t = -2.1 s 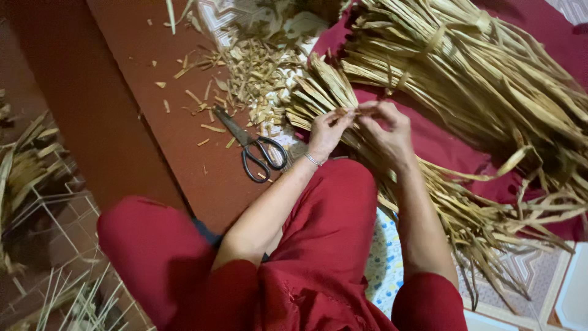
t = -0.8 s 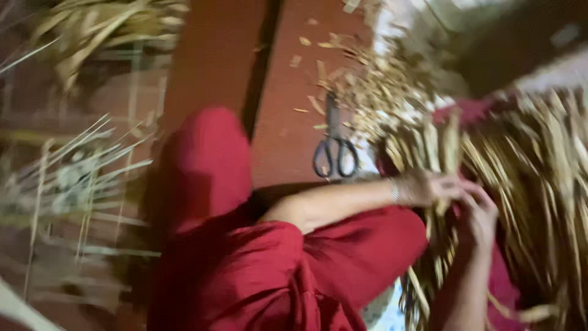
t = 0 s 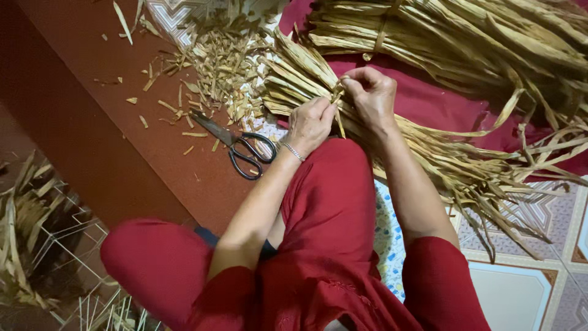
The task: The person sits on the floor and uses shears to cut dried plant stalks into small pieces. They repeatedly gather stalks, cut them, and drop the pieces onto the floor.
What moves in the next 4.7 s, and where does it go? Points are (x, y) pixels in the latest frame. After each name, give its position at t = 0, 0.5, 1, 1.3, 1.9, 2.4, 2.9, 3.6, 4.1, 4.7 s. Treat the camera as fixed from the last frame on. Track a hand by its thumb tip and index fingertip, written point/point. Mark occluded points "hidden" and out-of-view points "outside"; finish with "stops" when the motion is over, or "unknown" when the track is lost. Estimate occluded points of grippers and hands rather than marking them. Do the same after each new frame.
black-handled shears: (234, 143) (234, 143) (234, 143) (234, 143) (234, 143) (234, 143) (234, 143) (234, 143) (256, 163) (244, 155)
tied bundle of dried stalks: (386, 138) (389, 138) (388, 134) (391, 128) (411, 126) outside outside outside (357, 49) hidden
left hand: (334, 105)/(328, 108) (326, 126)/(319, 133) (321, 131)/(314, 138) (305, 131)/(305, 123) (200, 170)/(199, 155) (206, 176)/(204, 166) (202, 185)/(200, 175) (198, 184)/(197, 177) (248, 163)/(244, 150) (229, 151)/(223, 138)
right hand: (346, 79)/(346, 75) (357, 71)/(360, 68) (355, 71)/(358, 68) (358, 79)/(368, 57) (385, 126)/(388, 87) outside outside outside (264, 150)/(266, 144) (254, 160)/(253, 148)

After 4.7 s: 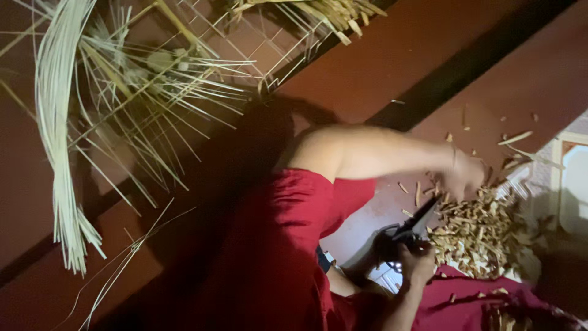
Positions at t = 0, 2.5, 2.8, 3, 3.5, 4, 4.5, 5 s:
black-handled shears: (411, 230) (423, 226) (422, 226) (426, 224) (422, 228) (421, 224) (416, 225) (431, 242)
loose bunch of dried stalks: (312, 13) hidden (287, 27) (295, 34) (280, 36) (269, 43) (267, 53) (249, 34)
right hand: (407, 240)/(419, 239) (403, 244)/(422, 238) (402, 244)/(422, 238) (414, 240)/(426, 239) (405, 249)/(421, 241) (401, 239)/(421, 236) (397, 240)/(416, 237) (408, 262)/(431, 258)

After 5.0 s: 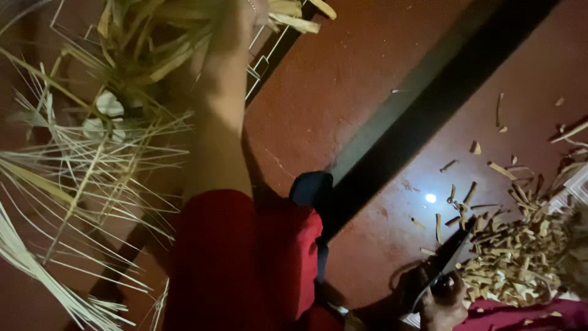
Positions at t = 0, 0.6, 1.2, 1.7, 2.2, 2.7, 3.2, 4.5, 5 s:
black-handled shears: (445, 263) (440, 267) (438, 252) (510, 283) outside outside outside outside outside
loose bunch of dried stalks: (198, 26) (192, 25) outside (274, 40) (448, 199) (442, 210) (446, 190) (465, 253) (460, 251)
left hand: (248, 24)/(250, 12) (255, 22)/(255, 10) (237, 12)/outside (326, 35)/(332, 17) (492, 260)/(585, 226) (476, 212)/(468, 210) (486, 236)/(488, 237) outside (577, 271)/(582, 262)
right hand: (420, 274)/(449, 268) (416, 279)/(441, 275) (425, 264)/(447, 258) (486, 272)/(504, 272) outside outside outside outside/(528, 300) outside/(533, 312)

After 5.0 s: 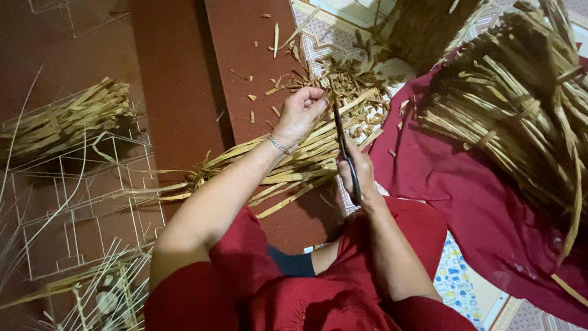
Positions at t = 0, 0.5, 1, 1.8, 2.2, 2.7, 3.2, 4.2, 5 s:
black-handled shears: (345, 152) (342, 154) (336, 146) (387, 123) (401, 117) (402, 119) (396, 115) (359, 130) (348, 131)
loose bunch of dried stalks: (294, 156) (297, 159) (311, 155) (298, 148) (302, 146) (297, 147) (291, 155) (296, 150) (291, 152)
left hand: (326, 102)/(325, 97) (328, 104)/(327, 104) (323, 107)/(322, 111) (330, 106)/(327, 102) (332, 108)/(328, 103) (349, 145)/(346, 133) (347, 138)/(347, 134) (331, 92)/(329, 91) (332, 96)/(328, 98)
right hand: (340, 161)/(342, 136) (337, 157)/(341, 143) (331, 158)/(332, 155) (380, 124)/(372, 136) (376, 128)/(383, 122) (374, 127)/(385, 111) (365, 132)/(378, 110) (349, 141)/(354, 125) (342, 140)/(344, 130)

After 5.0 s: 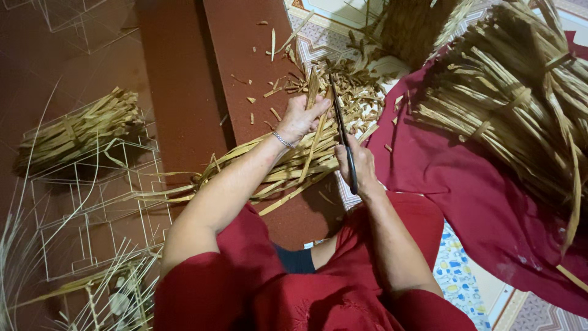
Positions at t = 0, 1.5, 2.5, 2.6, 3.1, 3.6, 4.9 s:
black-handled shears: (344, 136) (382, 121) (347, 140) (347, 140) (344, 140) (346, 138) (379, 129)
left hand: (327, 102)/(324, 105) (341, 140)/(337, 134) (329, 100)/(323, 98) (329, 100)/(323, 99) (328, 100)/(322, 102) (331, 105)/(327, 106) (326, 119)/(322, 113)
right hand: (338, 145)/(341, 135) (354, 137)/(366, 119) (338, 148)/(346, 131) (338, 149)/(347, 131) (335, 149)/(342, 142) (338, 143)/(345, 134) (368, 133)/(367, 139)

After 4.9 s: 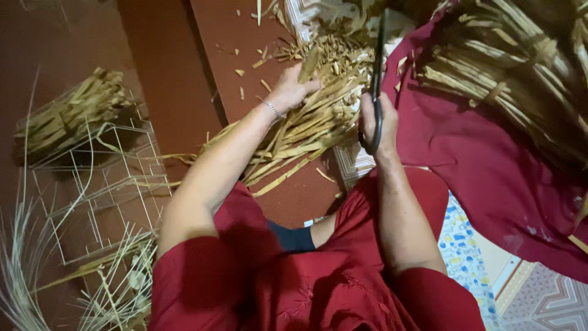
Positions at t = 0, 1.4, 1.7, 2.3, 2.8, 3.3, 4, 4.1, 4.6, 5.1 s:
black-handled shears: (377, 92) (382, 86) (383, 86) (347, 104) (347, 106) (417, 88) (407, 86) (397, 88) (388, 90) (360, 98)
loose bunch of dried stalks: (294, 129) (277, 130) (280, 130) (288, 132) (290, 130) (288, 131) (293, 126) (293, 128) (282, 130) (289, 131)
left hand: (319, 83)/(315, 76) (342, 112)/(337, 107) (341, 98)/(336, 94) (327, 61)/(322, 61) (330, 67)/(325, 68) (331, 89)/(326, 70) (347, 106)/(344, 101) (346, 106)/(345, 99) (349, 114)/(345, 106) (327, 67)/(325, 69)
right hand: (364, 98)/(363, 105) (351, 105)/(365, 87) (353, 102)/(366, 89) (342, 115)/(339, 107) (343, 115)/(337, 113) (408, 87)/(398, 88) (388, 89)/(392, 86) (371, 99)/(382, 84) (357, 110)/(370, 89) (351, 114)/(352, 105)

